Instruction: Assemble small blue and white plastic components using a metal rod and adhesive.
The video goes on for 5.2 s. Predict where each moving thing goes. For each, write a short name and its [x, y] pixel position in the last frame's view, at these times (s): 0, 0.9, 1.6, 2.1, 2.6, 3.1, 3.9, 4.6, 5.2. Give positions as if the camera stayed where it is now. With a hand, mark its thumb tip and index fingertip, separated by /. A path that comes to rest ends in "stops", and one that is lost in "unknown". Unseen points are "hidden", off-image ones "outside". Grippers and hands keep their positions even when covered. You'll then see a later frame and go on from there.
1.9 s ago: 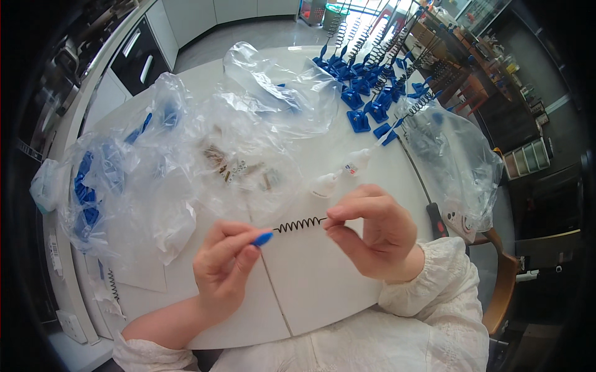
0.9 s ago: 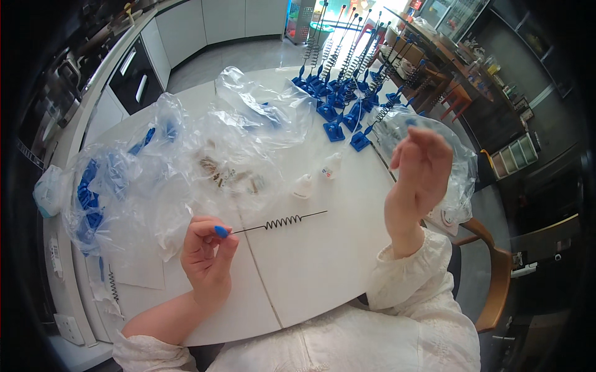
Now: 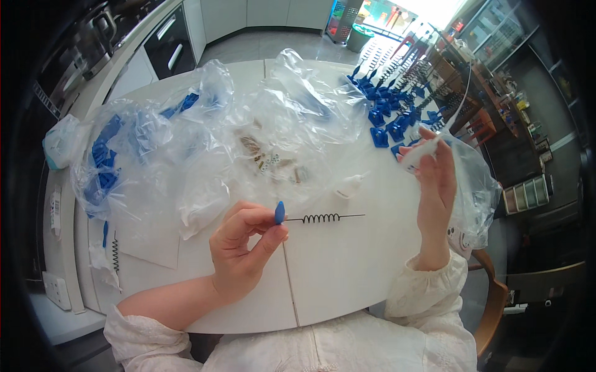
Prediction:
blue tapered plastic connector: [279, 213] [279, 214] [276, 219] [278, 217] [284, 218] [290, 222] [286, 215] [292, 221] [294, 223]
white glue bottle with long nozzle: [419, 155] [416, 185] [413, 186] [416, 187] [415, 190] [420, 191] [419, 198] [440, 194] [441, 196]
left hand: [283, 231]/[280, 219] [278, 226]/[279, 204] [276, 228]/[278, 208] [276, 228]/[277, 207] [281, 228]/[284, 207] [288, 232]/[289, 213] [285, 227]/[286, 211] [290, 229]/[291, 214] [291, 231]/[293, 218]
right hand: [421, 157]/[420, 134] [418, 195]/[412, 175] [413, 197]/[407, 178] [415, 197]/[409, 178] [414, 200]/[407, 181] [414, 204]/[418, 178] [412, 219]/[419, 188] [445, 218]/[438, 182] [447, 218]/[443, 180]

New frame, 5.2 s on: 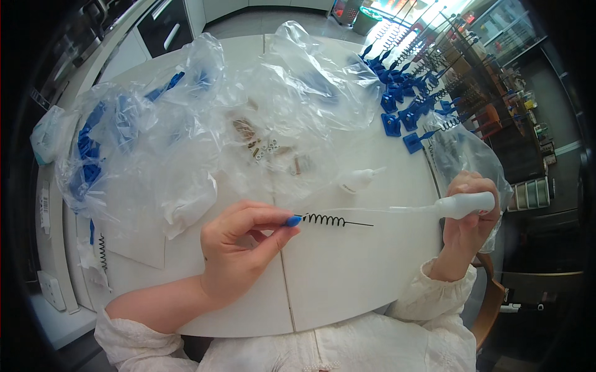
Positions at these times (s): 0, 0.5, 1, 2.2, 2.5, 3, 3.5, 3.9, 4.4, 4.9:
blue tapered plastic connector: [292, 221] hidden hidden [292, 219] [296, 215] [286, 203] [246, 192] [200, 187] [254, 197] [279, 205]
white glue bottle with long nozzle: [465, 205] [465, 204] [468, 203] [467, 193] [467, 185] [477, 168] [431, 171] [401, 176] stops
right hand: [466, 229]/[462, 182] [466, 228]/[461, 182] [469, 225]/[463, 182] [471, 207]/[464, 174] [476, 196]/[467, 166] [488, 174]/[472, 146] [417, 184]/[422, 160] [391, 181]/[401, 167] [390, 215]/[415, 197] [346, 230]/[335, 208]

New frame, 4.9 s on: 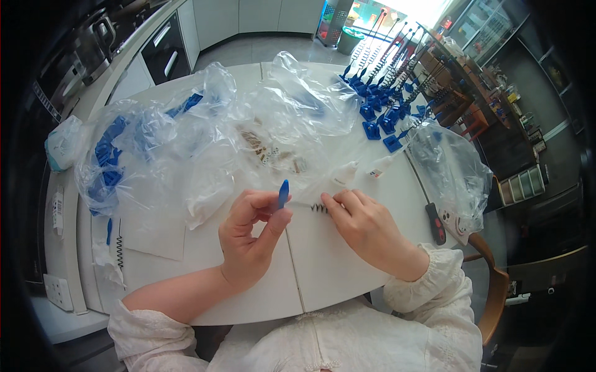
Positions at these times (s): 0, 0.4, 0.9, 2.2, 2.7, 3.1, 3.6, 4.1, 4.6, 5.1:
black coiled metal rod: [322, 208] [382, 189] [399, 197] [374, 187] [372, 198] [371, 200] [364, 201] [361, 197] [351, 198] [342, 201]
blue tapered plastic connector: [283, 194] [286, 215] [308, 229] [316, 225] [320, 226] [320, 227] [319, 227] [317, 223] [317, 223] [313, 220]
left hand: [286, 212]/[282, 202] [282, 224]/[289, 223] [301, 232]/[310, 231] [301, 230]/[310, 227] [310, 232]/[316, 222] [310, 232]/[316, 222] [310, 234]/[316, 224] [307, 231]/[314, 220] [306, 230]/[313, 219] [303, 228]/[309, 218]
right hand: [341, 220]/[329, 200] [380, 205]/[373, 193] [367, 215]/[379, 185] [350, 204]/[360, 176] [346, 217]/[354, 187] [345, 220]/[354, 190] [339, 218]/[347, 194] [339, 212]/[345, 191] [340, 213]/[339, 196] [333, 216]/[328, 198]

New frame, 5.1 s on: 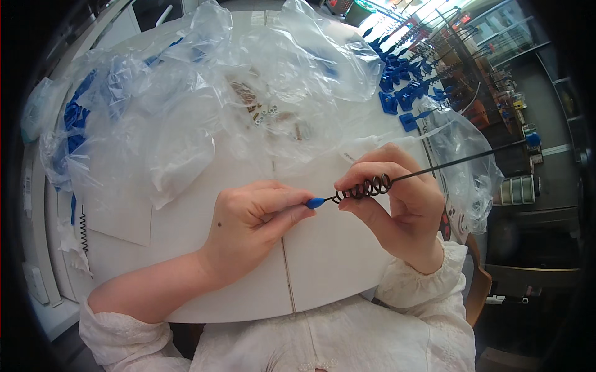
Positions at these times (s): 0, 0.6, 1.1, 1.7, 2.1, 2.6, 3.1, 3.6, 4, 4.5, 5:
black coiled metal rod: [364, 188] [364, 186] [364, 171] [361, 173] stops
left hand: [301, 211]/[310, 199] [303, 206]/[302, 189] [299, 201]/[266, 207] [298, 208]/[262, 210] stops
right hand: [344, 203]/[344, 180] [338, 198]/[343, 177] [336, 188]/[346, 169] [335, 192]/[342, 170] stops

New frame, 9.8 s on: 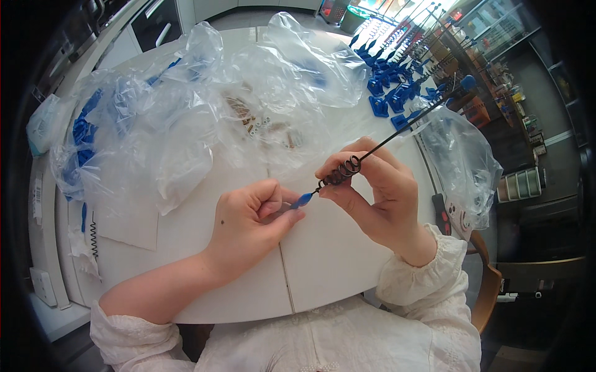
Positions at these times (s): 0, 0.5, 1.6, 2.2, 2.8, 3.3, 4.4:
black coiled metal rod: [341, 172] [340, 172] [401, 126] [326, 207] [333, 213] stops
blue tapered plastic connector: [303, 200] [303, 200] [343, 172] [361, 209] [372, 233] stops
white glue bottle with long nozzle: hidden hidden hidden [387, 149] [379, 141] [361, 121] hidden
left hand: [292, 212]/[258, 216] [293, 212]/[259, 216] [287, 205]/[274, 193] [246, 182]/[227, 164] [279, 212]/[277, 203] [275, 207]/[275, 197] [83, 97]/[78, 93]
right hand: [323, 187]/[327, 173] [323, 187]/[327, 174] [378, 149]/[376, 133] [329, 218]/[336, 202] [370, 152]/[383, 143] [370, 152]/[379, 138] [365, 179]/[376, 177]

